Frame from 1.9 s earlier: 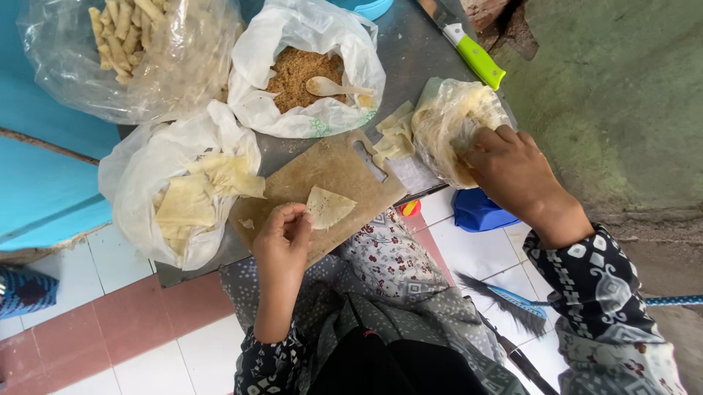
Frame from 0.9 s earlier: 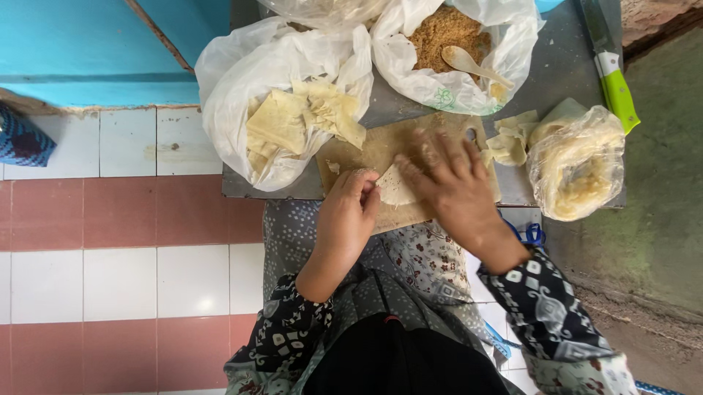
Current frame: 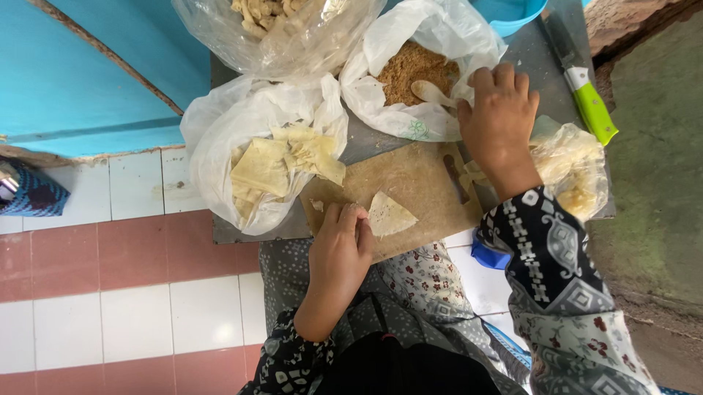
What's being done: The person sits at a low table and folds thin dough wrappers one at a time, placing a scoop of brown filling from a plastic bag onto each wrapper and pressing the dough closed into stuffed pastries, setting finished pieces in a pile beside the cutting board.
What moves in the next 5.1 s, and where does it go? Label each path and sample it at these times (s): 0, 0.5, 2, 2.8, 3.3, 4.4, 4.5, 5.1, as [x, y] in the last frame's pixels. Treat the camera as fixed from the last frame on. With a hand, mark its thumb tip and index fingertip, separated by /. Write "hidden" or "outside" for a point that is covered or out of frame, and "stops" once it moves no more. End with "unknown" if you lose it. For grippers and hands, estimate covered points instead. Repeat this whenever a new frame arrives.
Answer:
cream plastic spoon: [439, 98] [454, 87] [387, 224] [424, 99] stops
triangular dough wrapper: [389, 216] [389, 216] [379, 207] [382, 208] [379, 208] [376, 206] stops
left hand: [364, 222]/[361, 218] [363, 222]/[358, 219] [359, 218]/[349, 195] [371, 220]/[364, 208] [367, 217]/[356, 210] stops
right hand: [463, 105]/[474, 90] [474, 81]/[473, 81] [411, 251]/[407, 249] [459, 106]/[453, 102] [401, 211]/[412, 204] [396, 212]/[401, 202] [396, 217]/[402, 209] [396, 207]/[404, 190]

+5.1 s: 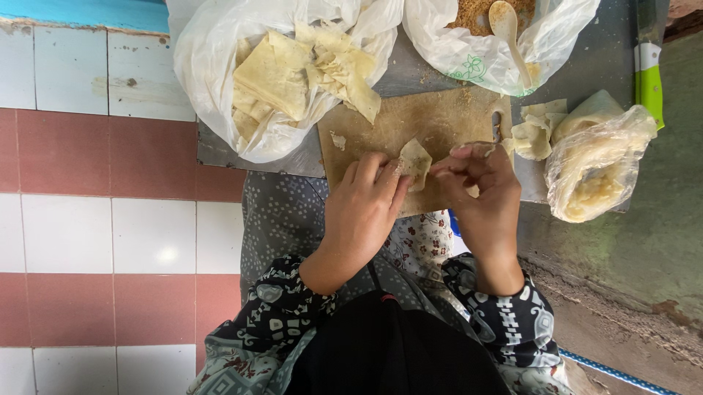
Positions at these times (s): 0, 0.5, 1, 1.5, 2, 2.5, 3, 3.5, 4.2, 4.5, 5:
triangular dough wrapper: [414, 165] [415, 159] [416, 162] [422, 162] [413, 162] [415, 165] [408, 160] [413, 157] [415, 149] [409, 144] hidden
left hand: [407, 179]/[396, 167] [404, 189]/[408, 173] [402, 196]/[403, 177] [412, 175]/[401, 166] [404, 178]/[400, 171] [401, 177]/[396, 160] [401, 171]/[396, 167] [400, 175]/[393, 162] [403, 163]/[417, 122] [379, 121]/[372, 80] [239, 111]/[214, 88]
right hand: [443, 173]/[458, 156] [427, 190]/[427, 176] [424, 182]/[432, 175] [419, 182]/[428, 175] [432, 181]/[429, 167] [412, 191]/[423, 169] [415, 174]/[432, 150] [418, 180]/[429, 160] [419, 170]/[431, 141] [419, 161]/[424, 119] outside

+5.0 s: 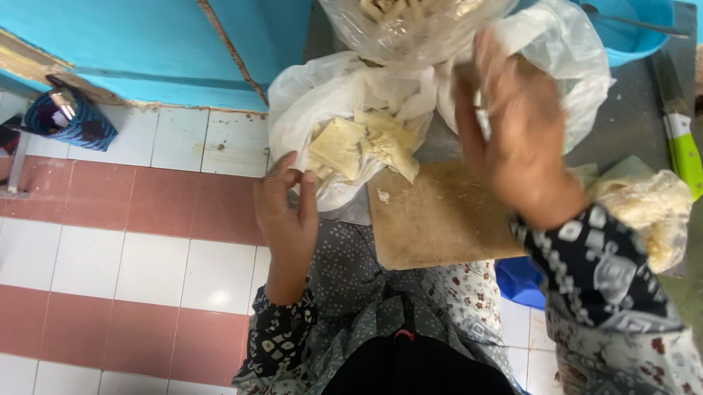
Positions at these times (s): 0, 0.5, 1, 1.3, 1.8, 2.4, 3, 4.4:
small stack of dough wrappers: hidden [325, 137] [381, 129] [369, 151] [380, 132] [410, 131] hidden hidden
thin pale dough wrapper: hidden hidden hidden hidden hidden [301, 169] [398, 159] [380, 183]
left hand: [310, 175]/[295, 158] [311, 167]/[312, 151] [320, 163]/[316, 144] [349, 155]/[350, 144] [342, 150]/[316, 118] [288, 172]/[300, 152] [395, 168]/[387, 140] [361, 194]/[361, 181]
right hand: [475, 92]/[484, 46] [318, 148]/[315, 108] [401, 120]/[420, 88] [385, 142]/[402, 102] [392, 133]/[410, 91] [395, 111]/[391, 95] [414, 156]/[423, 113] [385, 191]/[392, 162]

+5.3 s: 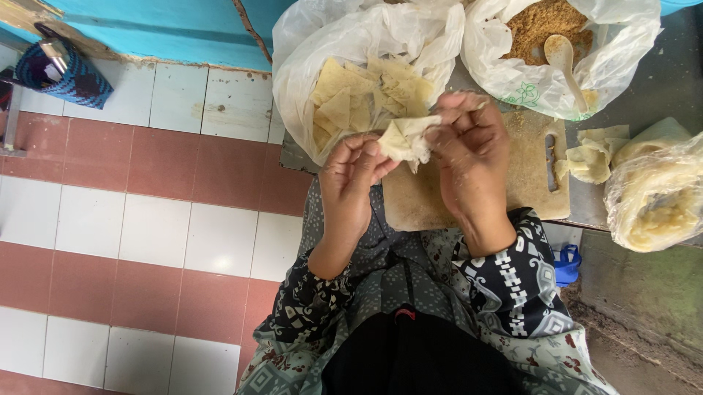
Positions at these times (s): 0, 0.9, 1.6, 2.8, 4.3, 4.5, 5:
thin pale dough wrapper: [406, 139] [389, 161] [465, 187] [513, 213] [468, 248] [503, 246] [447, 243]
left hand: [371, 147]/[380, 140] [371, 160]/[362, 140] [451, 201]/[447, 180] [460, 202]/[457, 195] [454, 246]/[455, 233] [458, 246]/[455, 224] [433, 233]/[441, 225]
right hand: [434, 133]/[448, 100] [416, 155]/[408, 142] [482, 215]/[508, 200] [574, 222]/[567, 213] [491, 256]/[485, 234] [507, 250]/[512, 238] [486, 286]/[501, 262]

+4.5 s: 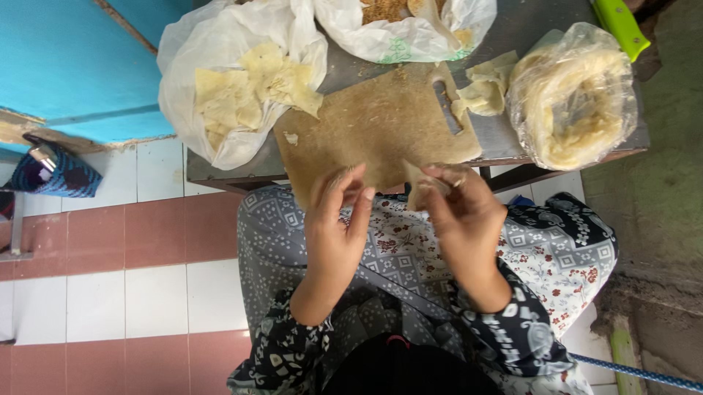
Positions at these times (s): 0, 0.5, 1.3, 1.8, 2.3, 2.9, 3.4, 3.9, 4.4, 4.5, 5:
thin pale dough wrapper: [420, 184] [365, 200] [376, 136] [383, 138] [383, 138] [383, 138] [346, 87] hidden hidden hidden hidden
torn dough wrapper with a ragged tail: [487, 88] [487, 88] [487, 88] [497, 32] [392, 95] [335, 111] [238, 152] [299, 162] [366, 145] stops
left hand: [366, 194]/[358, 173] [346, 192]/[358, 185] [360, 127]/[357, 107] [408, 89]/[398, 45] [375, 95]/[386, 87] [318, 109]/[326, 103] [233, 145]/[227, 138] [297, 166]/[295, 145] [343, 138]/[338, 130] [335, 140]/[329, 133] [341, 154]/[334, 151]
right hand: [426, 188]/[425, 172] [398, 225]/[398, 190] [517, 55]/[502, 48] [517, 27]/[513, 12] [425, 76]/[394, 38] [375, 79]/[369, 74] [355, 87]/[366, 88] [299, 76]/[286, 24] [573, 159]/[544, 136] [576, 167]/[548, 150] [526, 148]/[488, 140]

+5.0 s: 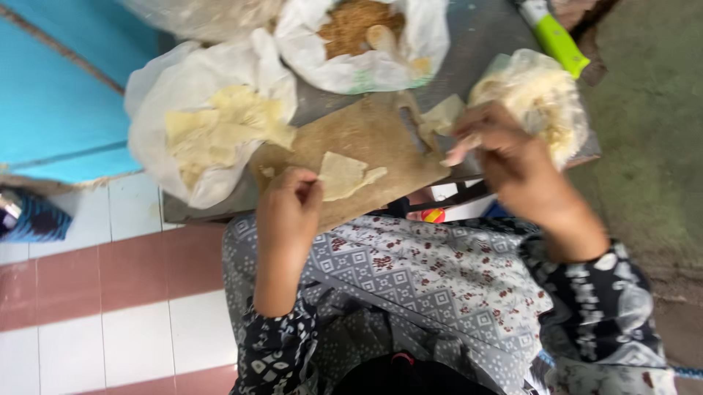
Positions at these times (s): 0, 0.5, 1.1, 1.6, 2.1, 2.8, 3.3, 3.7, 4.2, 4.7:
cream plastic spoon: [388, 48] [388, 48] [388, 48] [391, 27] [397, 39] [405, 190] [353, 118] [358, 20] stops
torn dough wrapper with a ragged tail: [344, 176] [336, 171] [337, 169] [337, 169] [336, 170] [341, 168] [336, 162] [339, 165] [333, 161] [331, 157]
left hand: [320, 182]/[313, 180] [314, 177]/[305, 174] [315, 176]/[306, 175] [317, 181]/[307, 166] [317, 184]/[305, 161] [323, 184]/[302, 155] [324, 181]/[301, 147] [325, 178]/[316, 159] [327, 180]/[322, 176] [326, 184]/[322, 158]
right hand: [490, 164]/[455, 160] [370, 158]/[332, 135] [424, 59]/[434, 30] [417, 27]/outside [444, 34]/[467, 8] [386, 180]/[391, 164] [384, 167]/[372, 150] [391, 62]/outside [362, 169]/[331, 118] [345, 177]/[322, 128]

